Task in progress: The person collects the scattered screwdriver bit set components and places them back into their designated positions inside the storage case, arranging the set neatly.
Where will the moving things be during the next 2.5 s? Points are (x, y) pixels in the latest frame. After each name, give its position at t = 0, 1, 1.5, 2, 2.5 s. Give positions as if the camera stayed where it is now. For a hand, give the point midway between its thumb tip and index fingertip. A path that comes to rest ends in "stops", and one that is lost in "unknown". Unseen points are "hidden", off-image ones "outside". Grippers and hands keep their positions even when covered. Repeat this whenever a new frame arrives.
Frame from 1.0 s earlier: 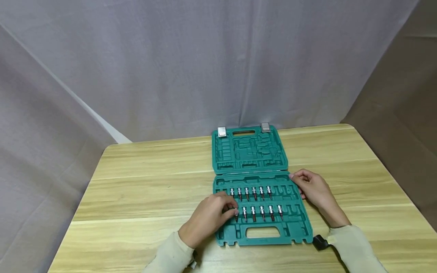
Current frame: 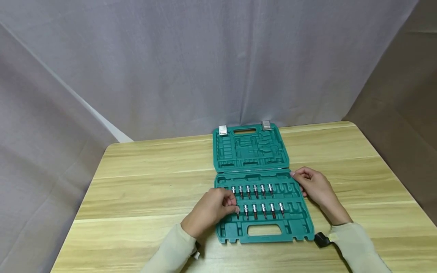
left hand: (243, 208) (241, 205) (239, 195) (222, 163) unknown
right hand: (298, 173) (296, 172) (298, 174) (295, 161) unknown

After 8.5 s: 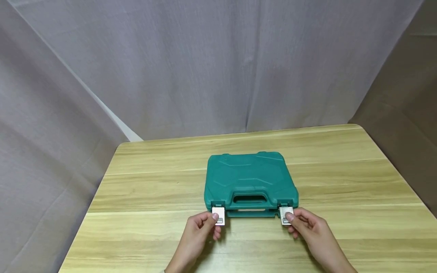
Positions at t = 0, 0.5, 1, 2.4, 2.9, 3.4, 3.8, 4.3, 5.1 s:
left hand: (228, 219) (229, 224) (229, 225) (228, 225) (224, 227) (227, 203) (233, 205) stops
right hand: (292, 213) (291, 218) (290, 221) (289, 221) (290, 225) (291, 225) (294, 223) (285, 201) (284, 202)

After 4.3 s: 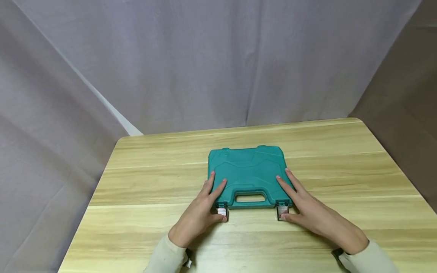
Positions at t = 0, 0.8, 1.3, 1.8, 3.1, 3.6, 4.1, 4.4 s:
left hand: (234, 198) (234, 199) (230, 211) (228, 212) (222, 203) (223, 208) (219, 201) (222, 196)

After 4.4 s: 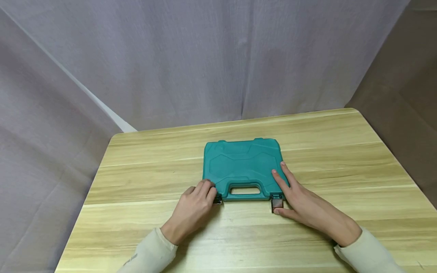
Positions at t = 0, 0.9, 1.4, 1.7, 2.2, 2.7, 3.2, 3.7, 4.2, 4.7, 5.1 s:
left hand: (218, 192) (225, 184) stops
right hand: (280, 189) (278, 194) (282, 201) stops

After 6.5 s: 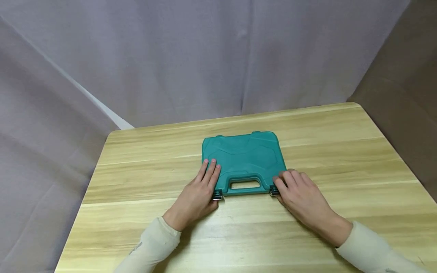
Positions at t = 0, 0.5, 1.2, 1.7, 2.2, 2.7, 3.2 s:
right hand: (284, 183) (277, 180) (277, 179) (276, 180) (279, 175) (279, 175) unknown

